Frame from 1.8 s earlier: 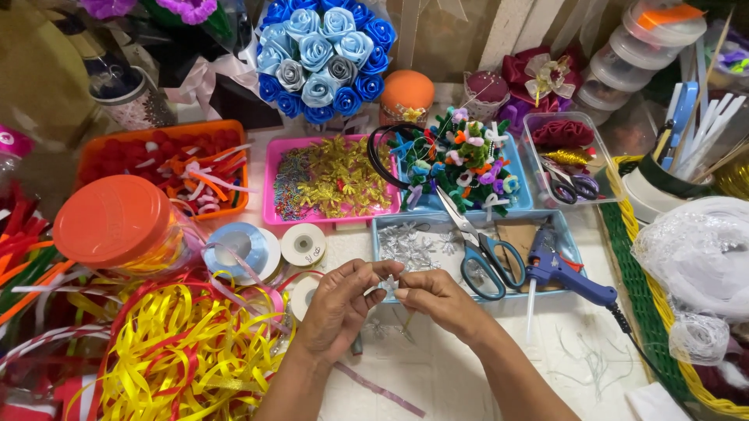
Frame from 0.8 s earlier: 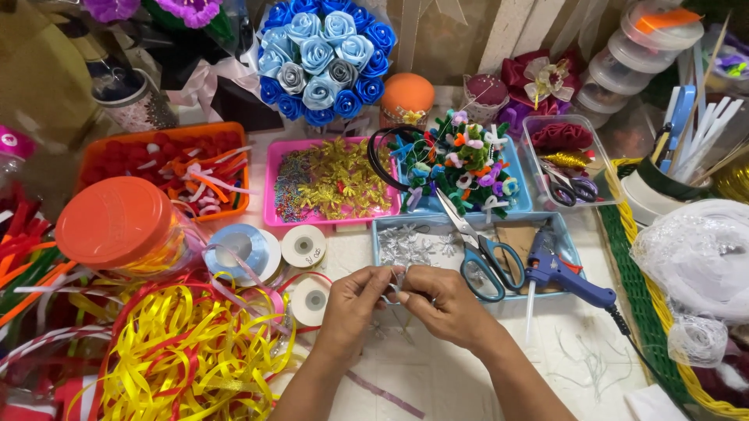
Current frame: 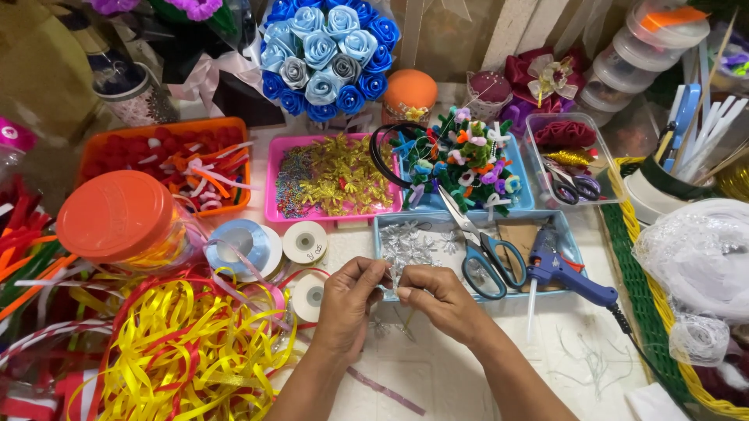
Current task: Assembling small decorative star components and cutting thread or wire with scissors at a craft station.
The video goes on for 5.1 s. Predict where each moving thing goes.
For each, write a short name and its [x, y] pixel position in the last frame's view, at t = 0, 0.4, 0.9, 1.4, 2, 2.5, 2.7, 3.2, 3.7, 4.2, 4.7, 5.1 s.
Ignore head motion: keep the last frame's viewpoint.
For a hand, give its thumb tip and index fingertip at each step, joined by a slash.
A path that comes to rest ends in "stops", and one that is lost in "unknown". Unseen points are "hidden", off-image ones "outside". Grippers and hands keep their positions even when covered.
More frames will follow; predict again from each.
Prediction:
small silver star ornament with thread: [391, 285] [392, 286] [396, 288] [394, 288] [401, 320] [406, 327] [404, 321] [397, 292] [397, 286] [400, 289] [397, 285] [399, 305]
left hand: [383, 264]/[388, 269] [378, 269]/[379, 281] [388, 279]/[395, 289] [389, 274]/[391, 284] [406, 298]/[402, 290] [415, 311]/[416, 307] [404, 300]/[402, 294] [391, 288]/[387, 283] [391, 282]/[384, 279] [398, 290]/[389, 288] [392, 279]/[390, 277] [396, 293]/[392, 292]
right hand: [398, 289]/[408, 306] [399, 288]/[424, 302] [406, 295]/[429, 303] [404, 285]/[406, 298] [439, 258]/[418, 272] [446, 255]/[420, 269] [440, 254]/[419, 249] [404, 284]/[409, 293] [401, 282]/[407, 287] [404, 280]/[398, 284] [407, 278]/[413, 289] [410, 305]/[414, 311]

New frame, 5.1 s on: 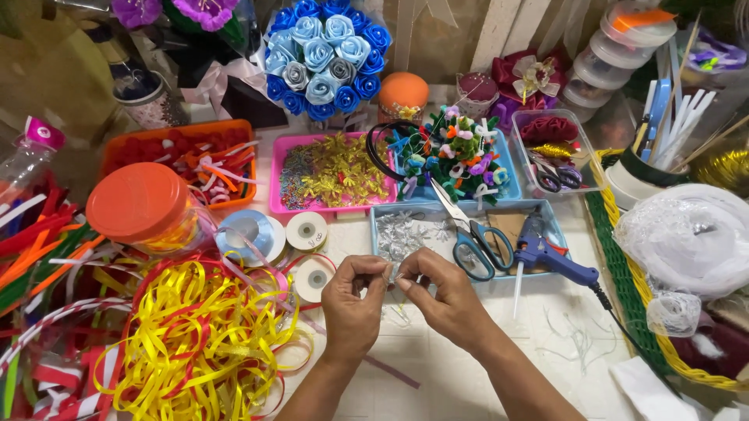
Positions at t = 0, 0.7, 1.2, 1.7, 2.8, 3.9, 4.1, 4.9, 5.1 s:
small silver star ornament with thread: [391, 281] [397, 303] [397, 302] [397, 308] [399, 311] [400, 310] [399, 299] [410, 313] [409, 316]
left hand: [388, 271]/[384, 269] [392, 296]/[393, 296] [395, 297]/[387, 296] [398, 301]/[391, 302] [395, 303]/[396, 306] [395, 306]/[392, 306] [390, 306]/[381, 301] [395, 306]/[385, 306] [396, 310]/[385, 309]
right hand: [400, 280]/[404, 286] [397, 296]/[398, 301] [408, 290]/[396, 299] [428, 284]/[429, 295] [405, 303]/[406, 315] [412, 297]/[415, 312] [417, 294]/[418, 308] [419, 290]/[423, 304] [416, 293]/[421, 309]

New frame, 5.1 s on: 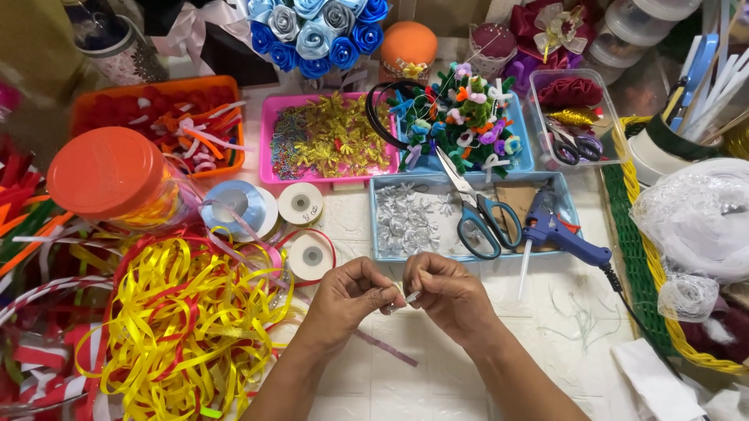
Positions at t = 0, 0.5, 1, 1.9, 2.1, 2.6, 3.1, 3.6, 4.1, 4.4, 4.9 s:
small silver star ornament with thread: [410, 298] [407, 292] [399, 294] [408, 304] [403, 302] [407, 302] [398, 291] [400, 287] [390, 284] [396, 287] [397, 293]
left hand: [396, 291]/[385, 289] [399, 288]/[391, 281] [407, 293]/[403, 288] [397, 297]/[391, 291] [395, 299]/[384, 290] [400, 302]/[391, 297] [394, 288]/[381, 284] [398, 287]/[382, 285] [384, 276]/[380, 279] [391, 281]/[385, 286] [396, 287]/[391, 291]
right hand: [418, 275]/[422, 291] [413, 276]/[421, 290] [411, 289]/[412, 300] [419, 280]/[395, 266] [407, 294]/[387, 280] [411, 285]/[407, 298] [408, 289]/[403, 294] [403, 286]/[403, 290] [394, 290]/[395, 288] [413, 274]/[403, 275] [404, 283]/[407, 294]

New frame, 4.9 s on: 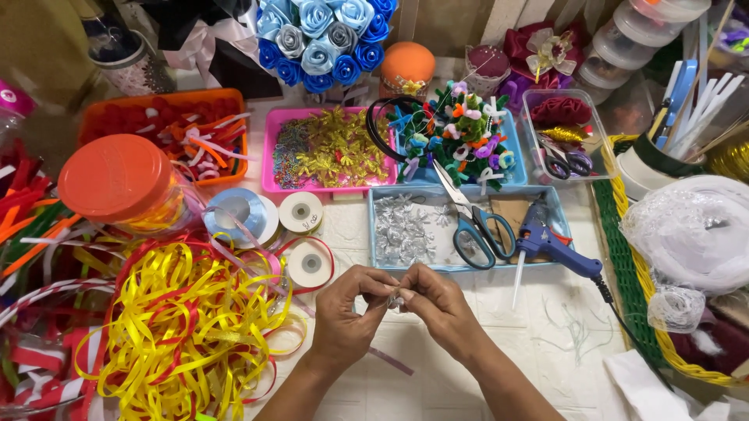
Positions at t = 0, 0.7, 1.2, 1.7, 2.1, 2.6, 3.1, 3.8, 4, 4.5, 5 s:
left hand: [393, 293]/[388, 297] [393, 292]/[384, 294] [391, 297]/[379, 294] [392, 296]/[380, 294] [379, 288]/[365, 288] [378, 288]/[365, 286] [382, 285]/[369, 287] [396, 303]/[383, 295] [396, 294]/[385, 291] [397, 292]/[388, 287] [401, 298]/[393, 294]
right hand: [401, 291]/[404, 301] [402, 287]/[403, 300] [409, 281]/[406, 294] [405, 289]/[402, 303] [416, 277]/[415, 290] [433, 277]/[431, 291] [428, 285]/[426, 300] [412, 292]/[425, 303] [417, 275]/[421, 290] [410, 279]/[412, 293] [397, 305]/[394, 303]

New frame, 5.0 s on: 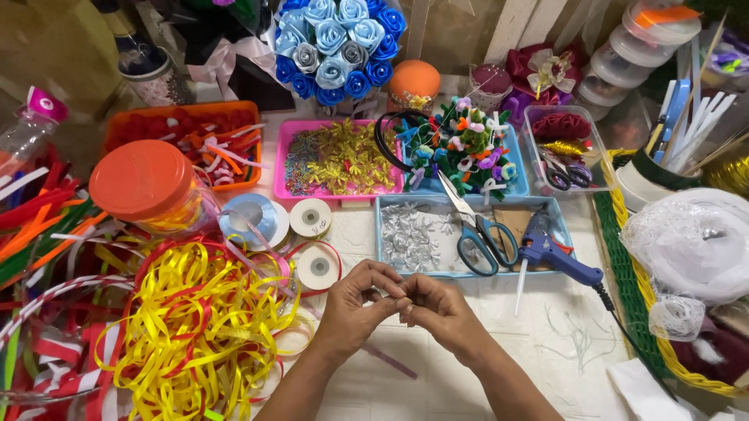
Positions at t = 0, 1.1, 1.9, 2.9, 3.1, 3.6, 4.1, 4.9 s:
small silver star ornament with thread: [404, 304] [403, 288] [401, 291] [404, 297] [405, 296] [403, 294] [408, 302] [419, 309]
large blue-handled scissors: [474, 223] [474, 223] [474, 223] [471, 219] [470, 216] [496, 224] [465, 375] [458, 372]
left hand: [407, 302]/[400, 297] [397, 284]/[401, 279] [404, 291]/[402, 280] [401, 297]/[401, 286] [402, 297]/[402, 288] [397, 295]/[397, 285] [404, 297]/[399, 285] [415, 307]/[412, 295]
right hand: [403, 309]/[400, 307] [417, 285]/[414, 281] [463, 275]/[462, 270] [489, 255]/[483, 230] [478, 249]/[479, 209] [511, 257]/[517, 236] [493, 417]/[466, 418] [466, 402]/[451, 409]

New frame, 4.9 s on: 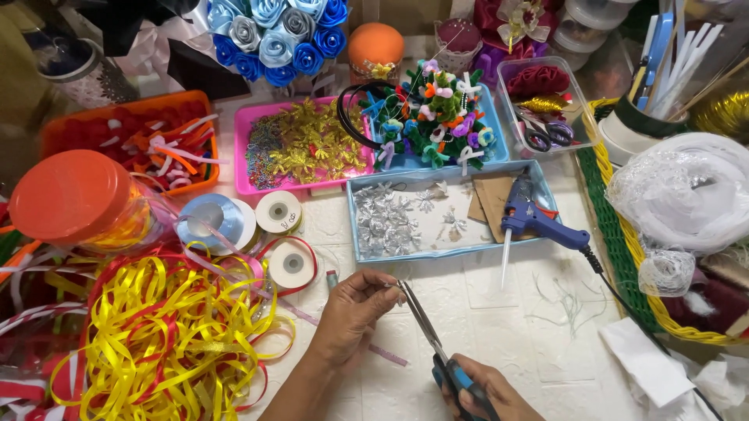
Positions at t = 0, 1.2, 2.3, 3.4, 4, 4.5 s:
left hand: [395, 294]/[391, 282] [399, 299]/[394, 287] [401, 302]/[393, 289] [398, 297]/[389, 286] [400, 309]/[393, 297] [399, 308]/[392, 296]
right hand: [454, 386]/[442, 392] [459, 391]/[440, 400] [455, 391]/[442, 399] [455, 396]/[444, 405] [471, 396]/[467, 406] [455, 390]/[467, 401]

